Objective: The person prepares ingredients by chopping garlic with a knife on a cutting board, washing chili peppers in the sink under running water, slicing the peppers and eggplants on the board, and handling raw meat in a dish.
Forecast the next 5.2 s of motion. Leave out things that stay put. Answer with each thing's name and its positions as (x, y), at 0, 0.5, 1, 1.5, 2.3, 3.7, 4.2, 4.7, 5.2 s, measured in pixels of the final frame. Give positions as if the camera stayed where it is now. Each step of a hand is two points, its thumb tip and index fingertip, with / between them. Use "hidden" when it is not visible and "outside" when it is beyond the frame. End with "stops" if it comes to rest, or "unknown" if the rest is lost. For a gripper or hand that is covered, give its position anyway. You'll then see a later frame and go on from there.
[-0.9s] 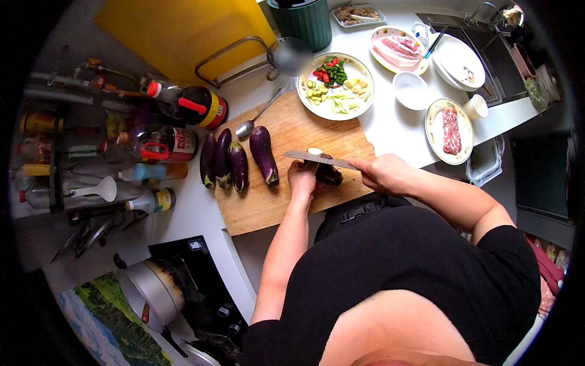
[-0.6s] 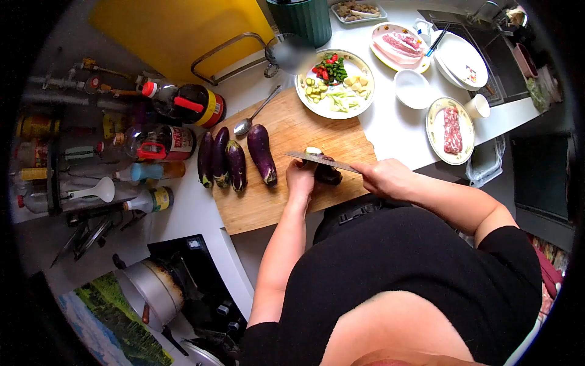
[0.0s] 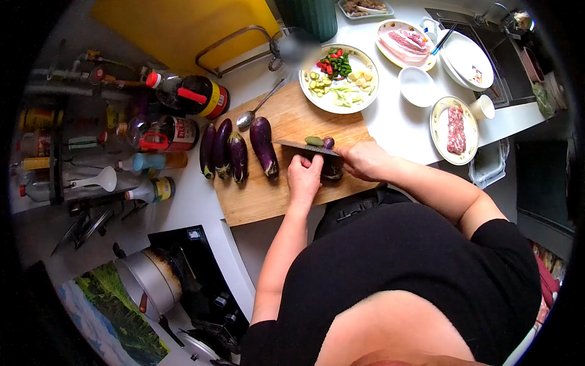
cleaver knife: (314, 149) (327, 164) (313, 164) (310, 167) (314, 132) (343, 149) (342, 134) (317, 132) (323, 127)
cut purple eggplant: (327, 167) (322, 171) (316, 177) (316, 179) (305, 147) (288, 152) (281, 139) stops
left hand: (315, 158)/(308, 166) (317, 160)/(310, 157) (309, 168)/(304, 167) (309, 173)/(300, 170) (305, 142)/(290, 141) (288, 125)/(288, 128) (322, 171)/(319, 158) (318, 155)/(313, 147) (290, 163)/(280, 143)
right hand: (348, 163)/(341, 153) (371, 181)/(364, 169) (358, 178)/(348, 166) (348, 178)/(340, 167) (349, 150)/(344, 144) (383, 168)/(375, 153) (365, 171)/(368, 157) (337, 168)/(340, 156) (336, 160)/(337, 141)

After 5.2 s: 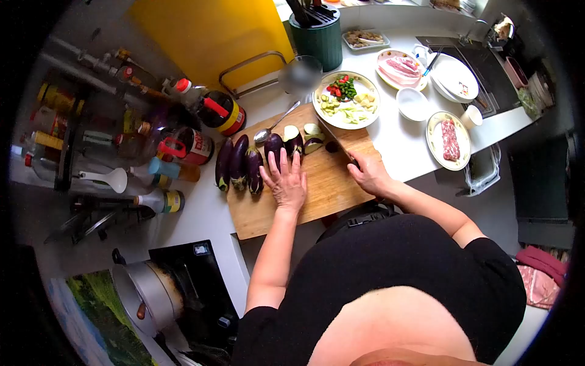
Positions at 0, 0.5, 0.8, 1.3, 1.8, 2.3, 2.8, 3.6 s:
cleaver knife: (335, 140) (304, 139) (291, 135) (312, 137) (345, 152) (341, 143) (361, 148) (361, 148)
cut purple eggplant: (293, 142) (287, 144) (279, 140) (279, 138) (281, 135) (281, 131) stops
large whole purple eggplant: (273, 154) (267, 146) (264, 141) (262, 145) (260, 145) (260, 145) (260, 145) hidden
left hand: (305, 174)/(297, 153) (284, 165)/(278, 147) (280, 165)/(275, 143) (295, 175)/(295, 160) (300, 149)/(295, 138) (309, 140)/(303, 130) (412, 89)/(418, 71) (405, 83)/(414, 64)
right hand: (349, 166)/(348, 151) (307, 169)/(315, 151) (288, 171)/(299, 151) (330, 173)/(329, 153) (370, 181)/(363, 162) (377, 160)/(371, 146) (388, 170)/(384, 149) (386, 172)/(377, 151)

